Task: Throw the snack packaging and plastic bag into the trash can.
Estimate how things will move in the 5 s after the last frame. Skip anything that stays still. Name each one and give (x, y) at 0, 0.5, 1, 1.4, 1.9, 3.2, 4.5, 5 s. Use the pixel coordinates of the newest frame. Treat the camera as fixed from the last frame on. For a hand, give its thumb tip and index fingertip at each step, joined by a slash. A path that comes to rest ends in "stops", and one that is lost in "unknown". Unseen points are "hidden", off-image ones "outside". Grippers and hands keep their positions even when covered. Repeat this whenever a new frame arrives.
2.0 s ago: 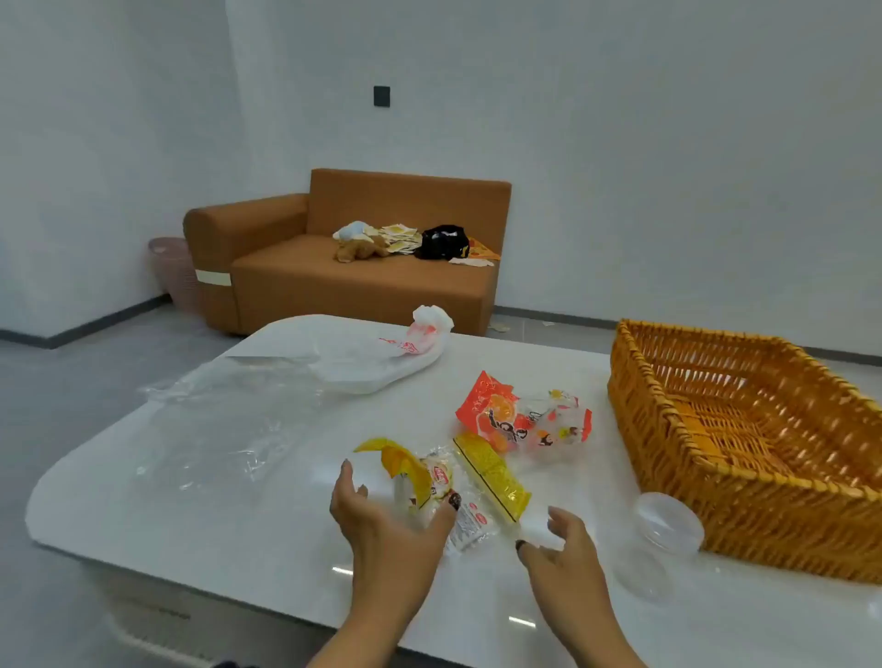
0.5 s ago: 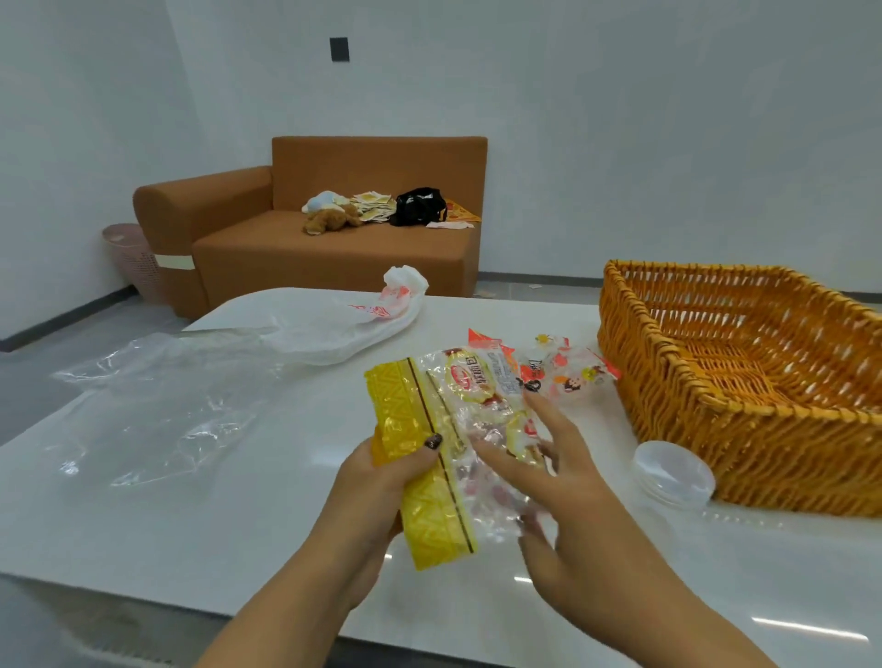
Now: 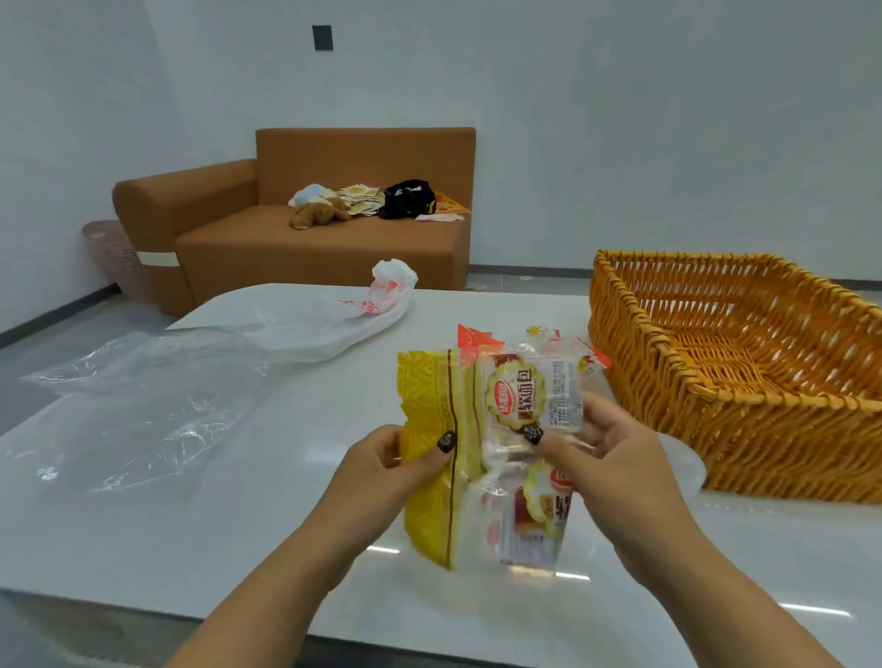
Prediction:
yellow and clear snack wrapper: (489, 455) (438, 432) (457, 446) (469, 464) (491, 499) (491, 464) (429, 433) (412, 486)
left hand: (455, 441)/(443, 435) (418, 453)/(432, 432) (411, 412)/(457, 416) (466, 441)/(484, 437) (478, 472)/(507, 470) (468, 473)/(486, 445) (422, 427)/(445, 426) (414, 474)/(424, 455)
right hand: (531, 433)/(531, 393) (482, 529)/(442, 460) (531, 449)/(486, 393) (539, 520)/(480, 471) (526, 539)/(508, 501) (508, 457)/(505, 442) (442, 472)/(461, 418) (444, 509)/(442, 479)

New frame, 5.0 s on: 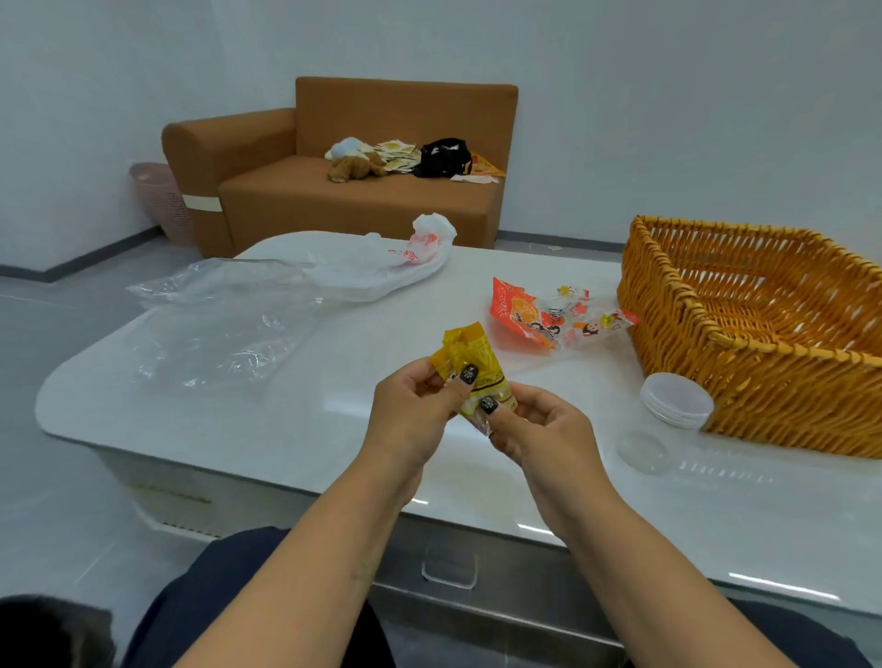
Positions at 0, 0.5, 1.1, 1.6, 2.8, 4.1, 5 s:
yellow and clear snack wrapper: (474, 375) (205, 461) outside outside outside hidden hidden
red-orange snack wrapper: (555, 317) (555, 317) (555, 317) (555, 317) (555, 317) (498, 347) (498, 382)
left hand: (465, 381)/(475, 364) (234, 435)/(246, 426) outside outside (412, 401)/(411, 360) (462, 374)/(456, 347) (473, 354)/(474, 335)
right hand: (487, 411)/(487, 388) (267, 485)/(270, 453) outside outside (474, 417)/(472, 388) (545, 354)/(563, 337) (492, 432)/(492, 359)

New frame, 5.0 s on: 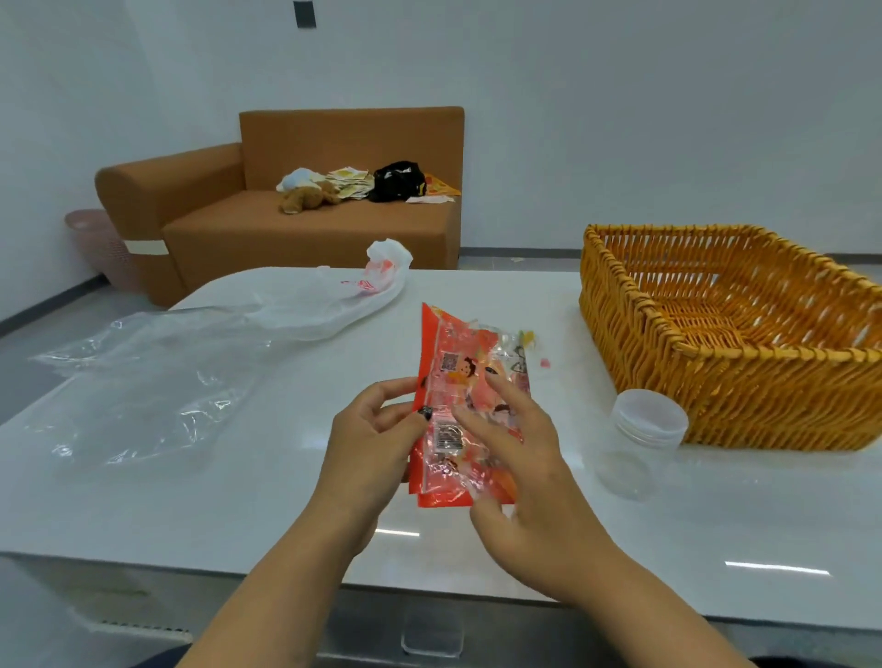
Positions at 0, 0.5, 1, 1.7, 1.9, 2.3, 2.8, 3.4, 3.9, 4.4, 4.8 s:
red-orange snack wrapper: (469, 409) (490, 463) (483, 451) (493, 461) (481, 473) (485, 446) (464, 391) (494, 399) (471, 428) (429, 391) (462, 422)
left hand: (427, 396)/(426, 375) (459, 421)/(469, 413) (451, 418)/(457, 409) (457, 451)/(463, 437) (440, 402)/(482, 436) (486, 462)/(483, 427) (463, 403)/(447, 376) (454, 403)/(466, 402) (460, 392)/(479, 416) (408, 384)/(399, 378) (445, 441)/(442, 445)
right hand: (453, 486)/(445, 402) (572, 382)/(529, 381) (610, 412)/(545, 334) (523, 421)/(533, 383) (506, 450)/(504, 440) (488, 468)/(497, 441) (508, 397)/(506, 377) (508, 390)/(530, 384) (479, 431)/(469, 401) (471, 420)/(488, 386) (486, 447)/(485, 424)

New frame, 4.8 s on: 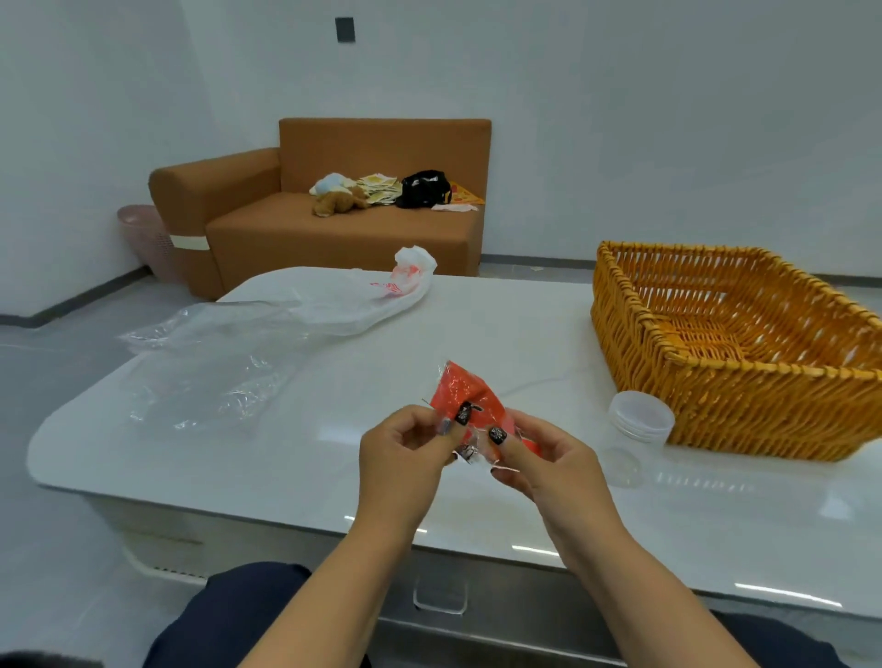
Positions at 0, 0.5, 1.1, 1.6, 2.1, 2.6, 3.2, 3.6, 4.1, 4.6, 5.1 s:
red-orange snack wrapper: (475, 410) (310, 443) outside outside outside outside hidden hidden hidden hidden hidden
white plastic bag with red print: (365, 296) (365, 296) (365, 296) (365, 296) (365, 296) (365, 296) (365, 296) (365, 296) (365, 296) (390, 315) (433, 380)
left hand: (461, 421)/(459, 424) (301, 451)/(307, 449) outside outside outside outside (284, 473)/(291, 449) (366, 397)/(350, 364) (368, 340)/(355, 338) (370, 370)/(364, 329) (392, 413)/(392, 368)
right hand: (494, 428)/(495, 410) (352, 446)/(349, 424) (45, 630)/(56, 624) outside outside (162, 629)/(154, 610) (383, 498)/(357, 474) (457, 440)/(452, 417) (439, 408)/(456, 377) (453, 406)/(470, 383) (505, 377)/(483, 397)

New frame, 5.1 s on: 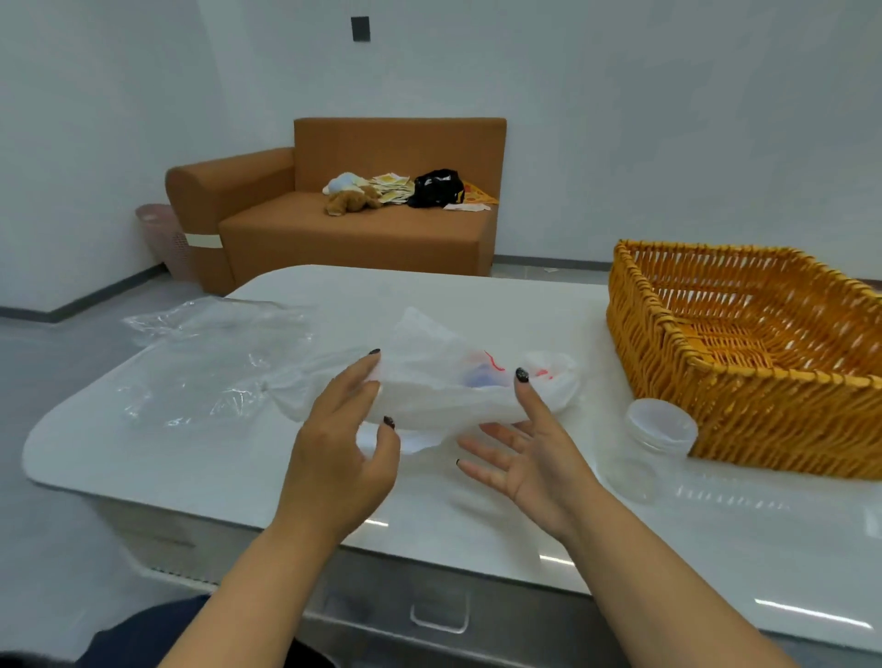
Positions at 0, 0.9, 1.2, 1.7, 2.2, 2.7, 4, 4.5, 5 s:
white plastic bag with red print: (434, 383) (480, 423) (474, 447) (446, 467) (464, 448) (485, 432) (456, 442) (478, 449) (450, 426)
left hand: (388, 418)/(389, 369) (454, 473)/(452, 440) (401, 427)/(394, 428) (438, 380)/(471, 388) (445, 433)/(457, 407) (458, 421)/(488, 420) (444, 429)/(459, 431) (466, 458)/(485, 440) (421, 429)/(447, 395)
right hand: (511, 382)/(488, 402) (516, 391)/(525, 349) (524, 382)/(526, 346) (457, 472)/(456, 448) (499, 413)/(481, 366) (499, 420)/(511, 383) (464, 469)/(456, 432) (472, 438)/(494, 400) (463, 429)/(474, 416)

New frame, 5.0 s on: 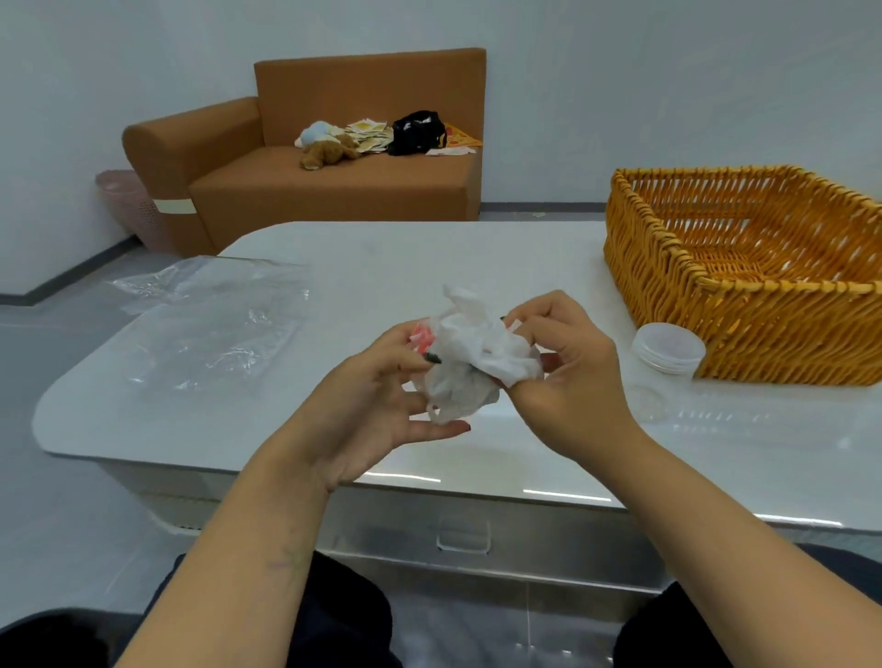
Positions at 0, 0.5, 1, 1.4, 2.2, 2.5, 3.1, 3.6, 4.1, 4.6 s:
white plastic bag with red print: (469, 358) (320, 384) (81, 608) outside outside outside outside hidden hidden hidden
small clear plastic jar with lid: (661, 369) (661, 369) (661, 369) (661, 369) (661, 369) (661, 369) (661, 369) (661, 369) (641, 352) (504, 383)
left hand: (442, 361)/(463, 327) (321, 378)/(318, 375) (71, 631)/(47, 633) outside outside (140, 616)/(110, 625) (443, 421)/(399, 365) (705, 371)/(641, 292) (663, 326)/(610, 294) (481, 331)/(471, 348)
right hand: (482, 360)/(492, 347) (335, 426)/(341, 347) (104, 603)/(81, 589) outside/(154, 655) (162, 635)/(158, 590) (213, 611)/(203, 564) (538, 417)/(532, 369) (776, 356)/(792, 327) (700, 378)/(720, 339) (516, 418)/(536, 345)

